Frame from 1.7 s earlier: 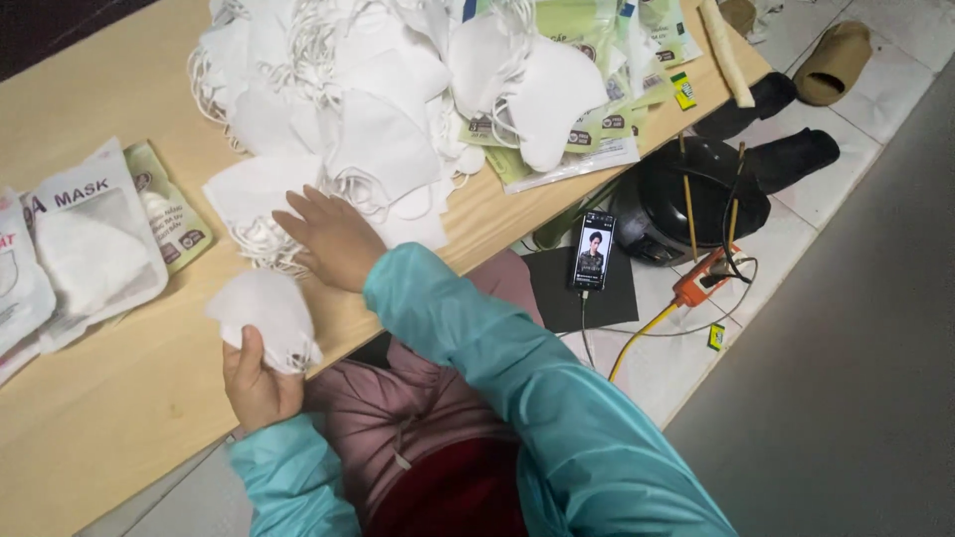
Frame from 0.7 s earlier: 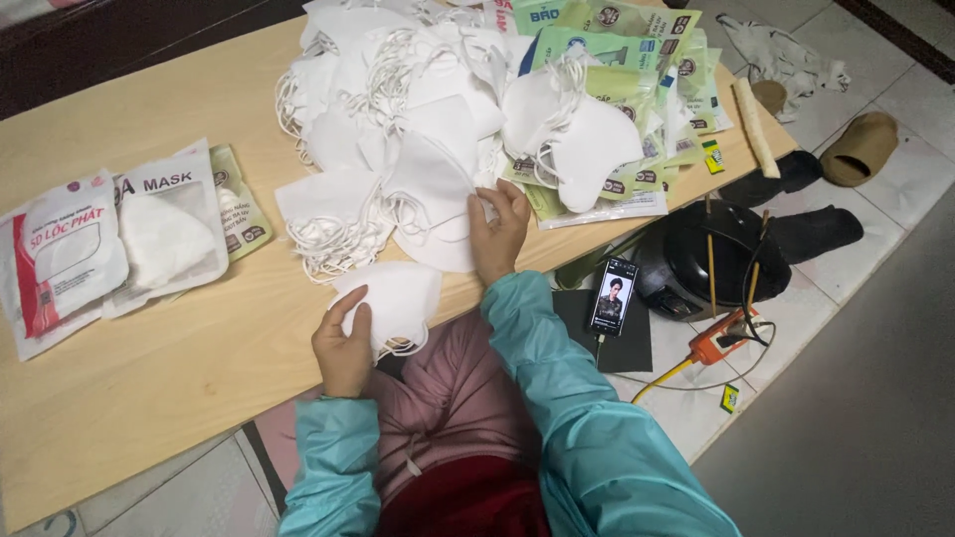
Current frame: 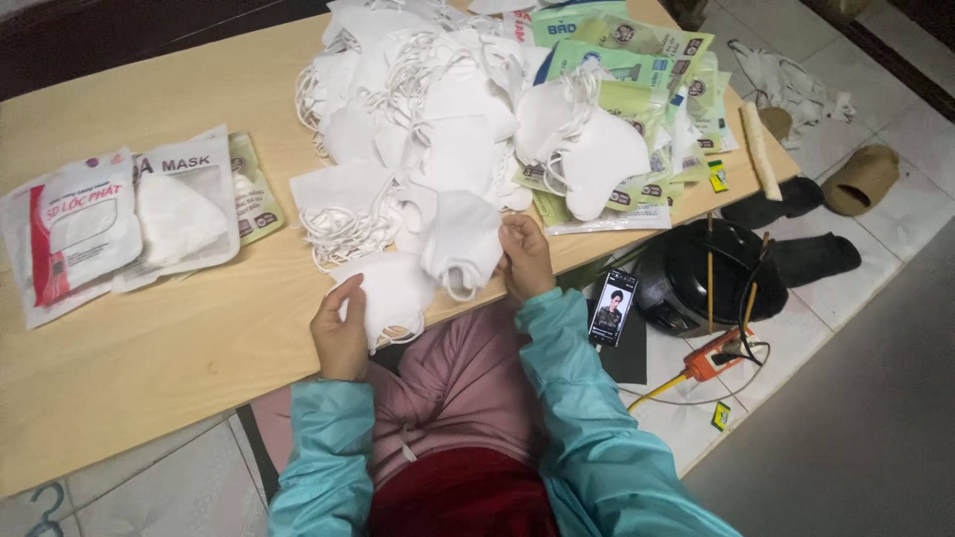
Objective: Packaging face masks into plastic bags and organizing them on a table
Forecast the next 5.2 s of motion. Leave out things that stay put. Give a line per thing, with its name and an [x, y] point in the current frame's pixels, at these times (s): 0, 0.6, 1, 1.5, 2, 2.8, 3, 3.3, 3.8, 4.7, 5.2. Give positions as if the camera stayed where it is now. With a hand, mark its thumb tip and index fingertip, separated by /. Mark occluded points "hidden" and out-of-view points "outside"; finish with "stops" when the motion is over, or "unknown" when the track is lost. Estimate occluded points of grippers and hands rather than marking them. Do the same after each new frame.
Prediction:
stack of white face masks: [385, 295] [403, 299] [387, 295] [403, 301] [401, 303] [398, 312] [395, 306] [400, 307] [396, 309] [395, 306] [385, 313]
white face mask: [461, 239] [402, 293] hidden hidden hidden hidden hidden hidden hidden hidden hidden
white face mask: hidden hidden [449, 256] [404, 294] hidden hidden hidden hidden hidden hidden hidden
white face mask: [466, 149] [466, 149] [466, 149] [466, 149] [452, 163] [400, 306] hidden hidden hidden hidden hidden
white face mask: hidden hidden hidden hidden hidden [450, 187] [450, 187] [444, 192] [436, 219] hidden hidden
white face mask: hidden hidden hidden hidden hidden hidden hidden hidden hidden [432, 231] [437, 260]
left hand: [359, 292]/[357, 276] [360, 286]/[373, 284] [352, 292]/[340, 273] [368, 295]/[357, 268] [366, 298]/[366, 281] [376, 293]/[371, 290] [369, 294]/[358, 281] [372, 297]/[370, 281] [366, 290]/[369, 279] [365, 296]/[356, 279] [360, 297]/[359, 280]
right hand: [501, 227]/[503, 220] [442, 264]/[441, 259] [478, 242]/[478, 237] [436, 266]/[434, 258] [477, 178]/[487, 175] [416, 269]/[417, 263] [449, 235]/[453, 210] [470, 217]/[482, 185] [482, 208]/[483, 196] [452, 246]/[455, 225] [441, 290]/[435, 292]

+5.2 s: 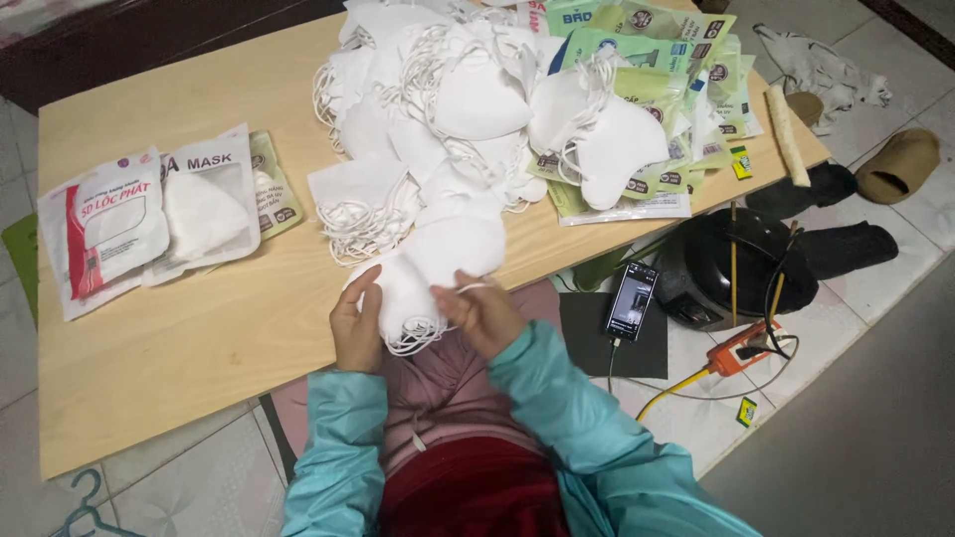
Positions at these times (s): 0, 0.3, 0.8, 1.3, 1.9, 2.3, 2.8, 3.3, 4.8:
white face mask: [451, 251] [411, 285] hidden hidden hidden hidden hidden hidden hidden
white face mask: hidden [458, 225] [444, 219] [435, 171] [416, 294] hidden hidden hidden hidden
right hand: [455, 279]/[450, 282] [406, 338]/[403, 329] [444, 240]/[429, 197] [442, 208]/[436, 189] [429, 272]/[444, 241] [457, 316]/[458, 295] [464, 307]/[465, 274] [471, 243]/[467, 225] [468, 243]/[465, 221]

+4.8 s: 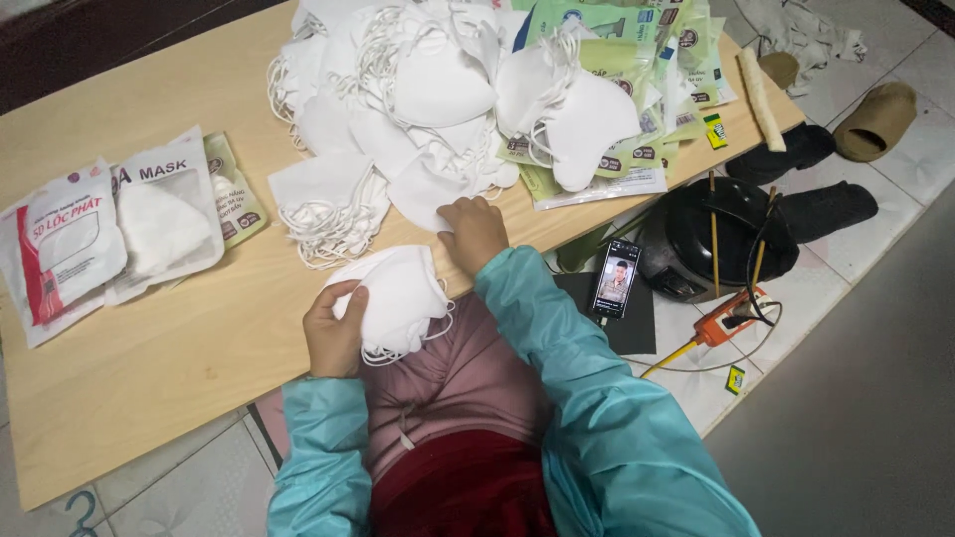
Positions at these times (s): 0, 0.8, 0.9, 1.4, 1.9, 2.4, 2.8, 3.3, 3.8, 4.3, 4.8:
stack of white face masks: [394, 298] [388, 304] [378, 306] [356, 291] [312, 293] [335, 294] [366, 298] [379, 299] [378, 297] [364, 296] [360, 303]
white face mask: [427, 195] [388, 292] [377, 297] hidden hidden hidden hidden hidden hidden hidden hidden
small stack of white face masks: hidden hidden hidden hidden [395, 287] [437, 229] stops
white face mask: hidden hidden hidden hidden hidden hidden hidden [436, 227] [424, 235] [368, 289] hidden
left hand: [357, 289]/[352, 282] [343, 285]/[352, 282] [309, 290]/[334, 287] [306, 282]/[314, 267] [272, 300]/[293, 279] [298, 292]/[306, 275] [344, 297]/[281, 275] [349, 294]/[344, 275] [338, 285]/[345, 274] [332, 290]/[332, 281] [319, 300]/[317, 287]
right hand: [442, 235]/[437, 212] [405, 259]/[394, 244] [393, 263]/[383, 252] [371, 323]/[382, 246] [382, 341]/[360, 283] [423, 265]/[425, 215] [422, 282]/[426, 224] [458, 237]/[456, 222] [447, 224]/[441, 217] [397, 278]/[395, 260] [441, 277]/[439, 249]

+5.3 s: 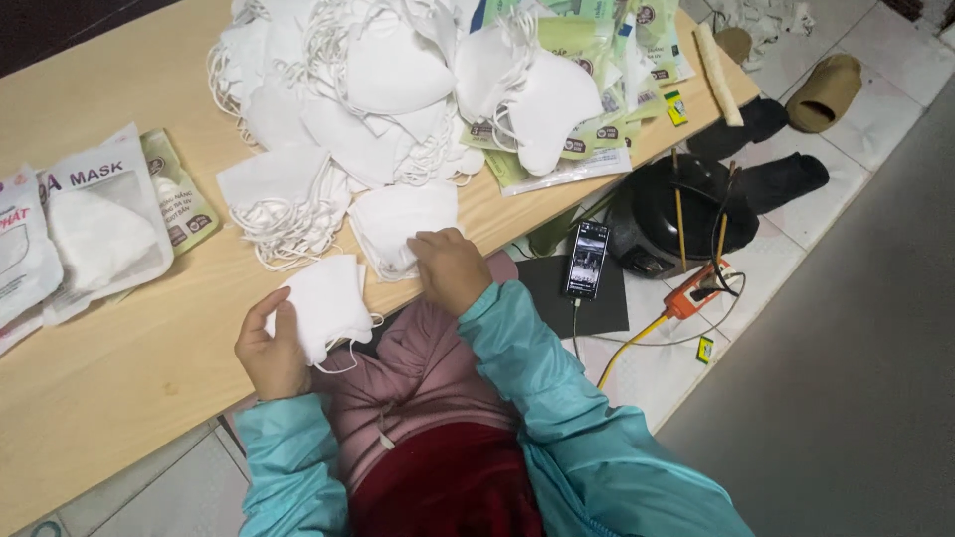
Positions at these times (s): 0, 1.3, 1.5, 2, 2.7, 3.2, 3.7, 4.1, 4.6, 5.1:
stack of white face masks: [327, 304] [332, 304] [326, 304] [328, 305] [341, 314] [338, 312] [338, 322] [331, 321] [331, 313] [337, 312]
white face mask: [403, 227] [391, 263] [391, 250] [403, 205] [342, 311] hidden hidden hidden hidden hidden
white face mask: hidden hidden hidden hidden hidden [408, 224] [364, 249] [331, 315] hidden hidden
left hand: [285, 304]/[281, 291] [274, 307]/[271, 301] [271, 307]/[268, 302] [273, 310]/[277, 295] [293, 305]/[285, 299] [288, 308]/[288, 295] [280, 303]/[288, 296] [301, 304]/[297, 300] [285, 307]/[251, 284] [292, 306]/[289, 291]
right hand: [423, 264]/[407, 245] [409, 286]/[417, 247] [421, 253]/[422, 241] [449, 198]/[438, 185] [382, 261]/[377, 241] [447, 219]/[457, 196] [414, 221]/[417, 211] [348, 289]/[346, 275] [427, 227]/[441, 188] [445, 195]/[445, 185]

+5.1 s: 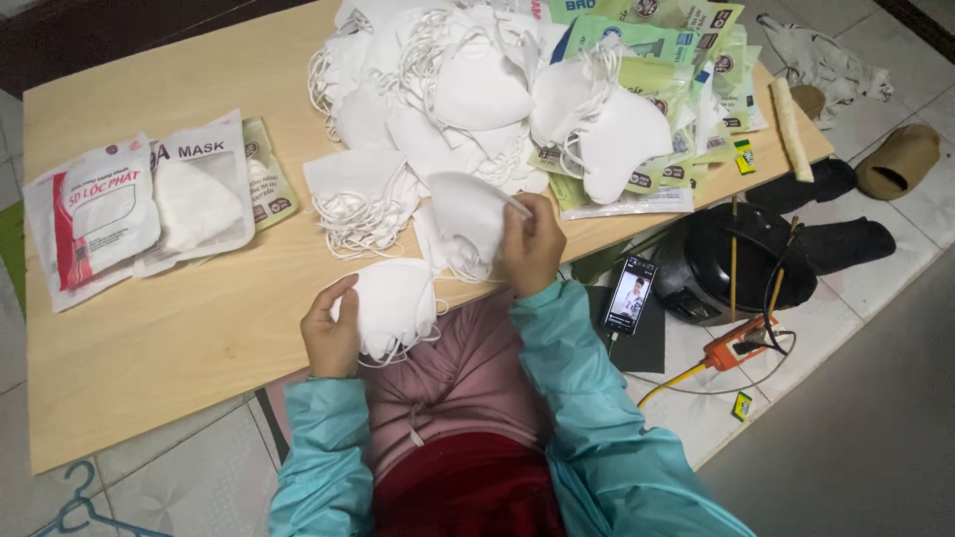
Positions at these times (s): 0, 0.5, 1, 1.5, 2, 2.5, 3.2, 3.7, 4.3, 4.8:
white face mask: [470, 218] [386, 299] hidden hidden hidden hidden hidden hidden hidden hidden
white face mask: hidden hidden [458, 232] [464, 219] [381, 302] hidden hidden hidden hidden hidden
white face mask: hidden hidden hidden hidden hidden [456, 230] [435, 235] [393, 305] hidden hidden
white face mask: hidden hidden hidden hidden hidden hidden hidden hidden [454, 233] [456, 209]
left hand: [351, 291]/[352, 278] [358, 289]/[354, 283] [352, 294]/[324, 267] [355, 293]/[353, 280] [347, 290]/[350, 283] [350, 292]/[348, 284] [356, 292]/[356, 280] [350, 294]/[348, 287] [347, 293]/[344, 285] [346, 292]/[347, 278]
right hand: [512, 209]/[513, 199] [419, 272]/[420, 258] [485, 223]/[505, 184] [506, 202]/[505, 194] [407, 279]/[412, 266] [478, 233]/[499, 194] [480, 218]/[484, 209] [425, 267]/[429, 253] [482, 230]/[492, 206] [505, 197]/[502, 187]

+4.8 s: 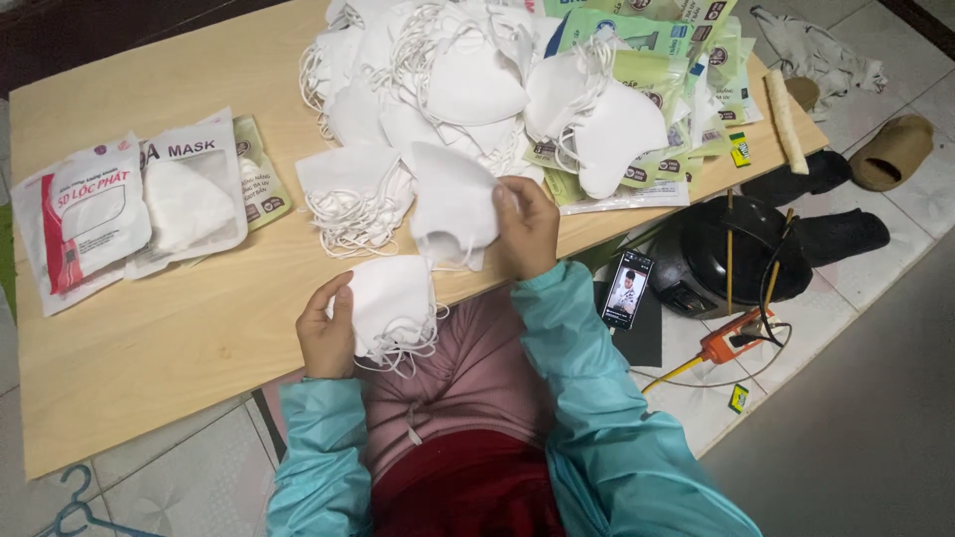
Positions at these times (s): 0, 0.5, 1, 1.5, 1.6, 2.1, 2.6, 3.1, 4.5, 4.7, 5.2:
stack of white face masks: [389, 306] [388, 308] [385, 304] [383, 312] [386, 307] [375, 301] [367, 281] stops
small stack of white face masks: [459, 227] [459, 227] [452, 230] [421, 242] [398, 268] hidden hidden hidden hidden hidden hidden
white face mask: [452, 203] [388, 301] hidden hidden hidden hidden hidden hidden hidden hidden hidden
bunch of white face masks: hidden hidden hidden hidden hidden hidden [429, 273] [455, 225] [442, 226] stops
left hand: [344, 288]/[344, 273] [347, 288]/[347, 278] [339, 286]/[337, 276] [332, 285]/[335, 279] [315, 281]/[337, 278] [323, 287]/[328, 281] [320, 277]/[328, 259] [340, 283]/[291, 260] [347, 278]/[344, 263] stops
right hand: [501, 190]/[498, 180] [413, 262]/[409, 253] [472, 223]/[482, 200] [455, 219]/[457, 210] [429, 241]/[431, 232] [417, 271]/[430, 239] [436, 265]/[451, 226] [508, 189]/[506, 180] [453, 215]/[478, 190] [453, 221]/[472, 193] [466, 206]/[471, 202]

